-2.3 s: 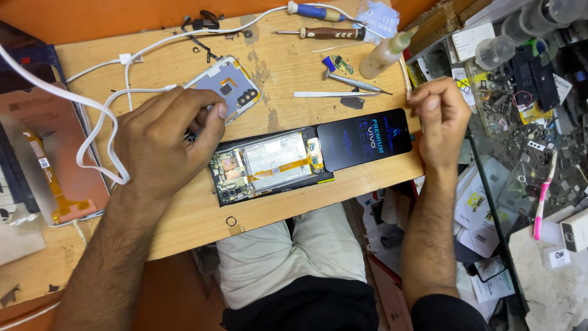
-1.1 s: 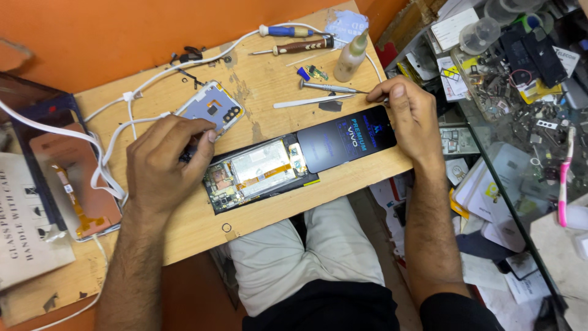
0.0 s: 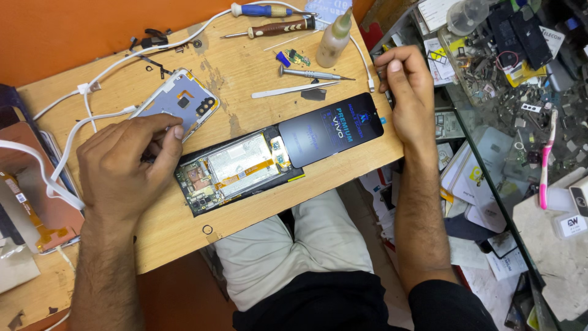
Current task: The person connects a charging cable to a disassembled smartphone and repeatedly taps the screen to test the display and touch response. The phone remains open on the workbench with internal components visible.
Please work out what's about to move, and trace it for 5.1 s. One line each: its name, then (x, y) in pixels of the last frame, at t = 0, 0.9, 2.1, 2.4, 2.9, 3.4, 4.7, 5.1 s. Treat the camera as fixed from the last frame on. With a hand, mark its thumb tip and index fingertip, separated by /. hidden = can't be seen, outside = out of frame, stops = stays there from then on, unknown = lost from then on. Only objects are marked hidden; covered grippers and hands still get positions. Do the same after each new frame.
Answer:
translucent squeeze bottle: (334, 40) (331, 26) (206, 19) stops
white charging cable: (210, 20) (210, 20) (210, 20) (191, 25) (193, 28) (192, 27) hidden (198, 27)
left hand: (180, 126)/(171, 126) (166, 123)/(160, 119) (170, 127)/(164, 121) (190, 131)/(186, 128) (189, 132)/(186, 129) (182, 131)/(179, 127) (181, 133)/(173, 126) (178, 134)/(172, 129)
right hand: (393, 59)/(381, 59) (318, 47)/(329, 10) outside (355, 27)/(359, 28) (358, 23)/(355, 41) (361, 24)/(357, 46) unknown

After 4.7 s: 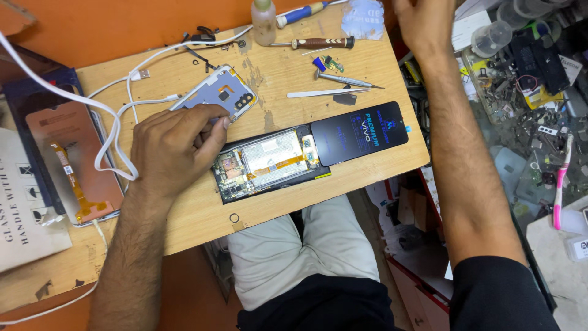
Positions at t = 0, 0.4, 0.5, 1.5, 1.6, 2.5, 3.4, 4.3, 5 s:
left hand: (225, 122)/(220, 115) (223, 124)/(219, 118) (225, 122)/(221, 117) (221, 122)/(216, 115) (221, 123)/(216, 116) (222, 126)/(217, 122) (221, 120)/(216, 121) (215, 123)/(211, 119) (213, 121)/(208, 119)

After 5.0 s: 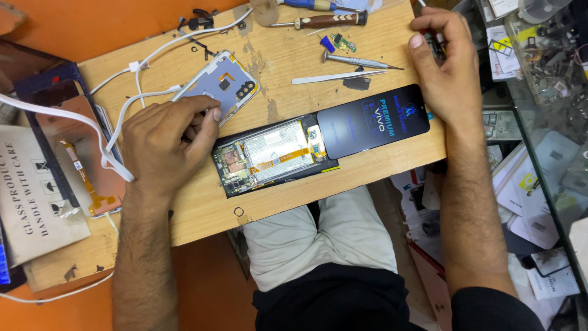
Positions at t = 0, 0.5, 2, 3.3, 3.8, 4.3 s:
left hand: (216, 108)/(211, 106) (216, 107)/(211, 104) (216, 103)/(209, 105) (202, 107)/(197, 100) (205, 104)/(199, 98) (208, 104)/(204, 100)
right hand: (414, 36)/(419, 26) (412, 43)/(424, 19) (416, 33)/(421, 15) (426, 29)/(420, 18) (431, 27)/(426, 15) (432, 29)/(423, 17)

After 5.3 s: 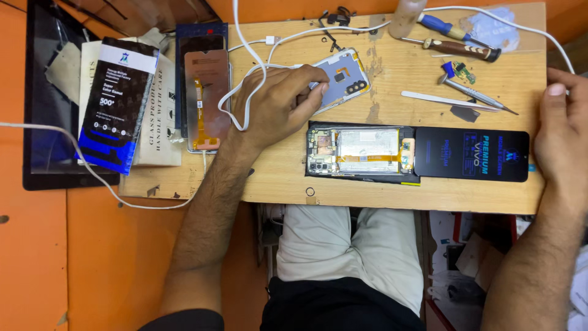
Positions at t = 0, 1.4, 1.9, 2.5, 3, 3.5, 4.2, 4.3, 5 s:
left hand: (323, 87)/(321, 82) (300, 61)/(299, 47) (300, 63)/(299, 49) (300, 60)/(299, 48) (300, 62)/(299, 50) (302, 63)/(301, 52) (301, 66)/(301, 58) (302, 66)/(301, 59) (304, 67)/(301, 66)
right hand: (562, 85)/(551, 75) (557, 81)/(550, 71) (561, 76)/(554, 65) (561, 80)/(551, 68) (560, 82)/(549, 73) (560, 85)/(547, 76) (559, 86)/(550, 77) (559, 86)/(548, 75) (445, 180)/(453, 150)

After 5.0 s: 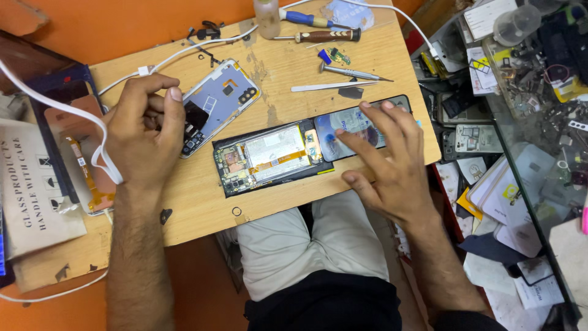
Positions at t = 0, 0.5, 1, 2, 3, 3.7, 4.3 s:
left hand: (175, 91)/(171, 90) (174, 91)/(170, 89) (173, 96)/(169, 97) (172, 94)/(166, 97) (164, 110)/(162, 101) (162, 99)/(161, 100) (169, 100)/(166, 104)
right hand: (344, 164)/(344, 133) (484, 120)/(427, 111) (445, 89)/(422, 98) (473, 88)/(440, 95) (495, 121)/(424, 111) (468, 92)/(419, 94) (362, 183)/(338, 148)

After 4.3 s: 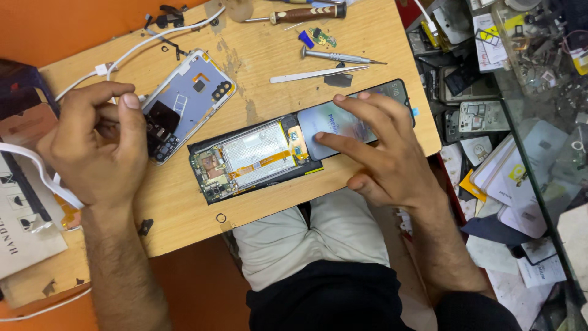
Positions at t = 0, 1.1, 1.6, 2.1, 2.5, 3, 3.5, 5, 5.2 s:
right hand: (351, 183)/(325, 137) (510, 111)/(429, 103) (455, 70)/(404, 62) (405, 113)/(381, 93) (429, 106)/(391, 86) (489, 86)/(425, 105) (480, 88)/(426, 113) (452, 94)/(409, 97) (445, 96)/(407, 97)

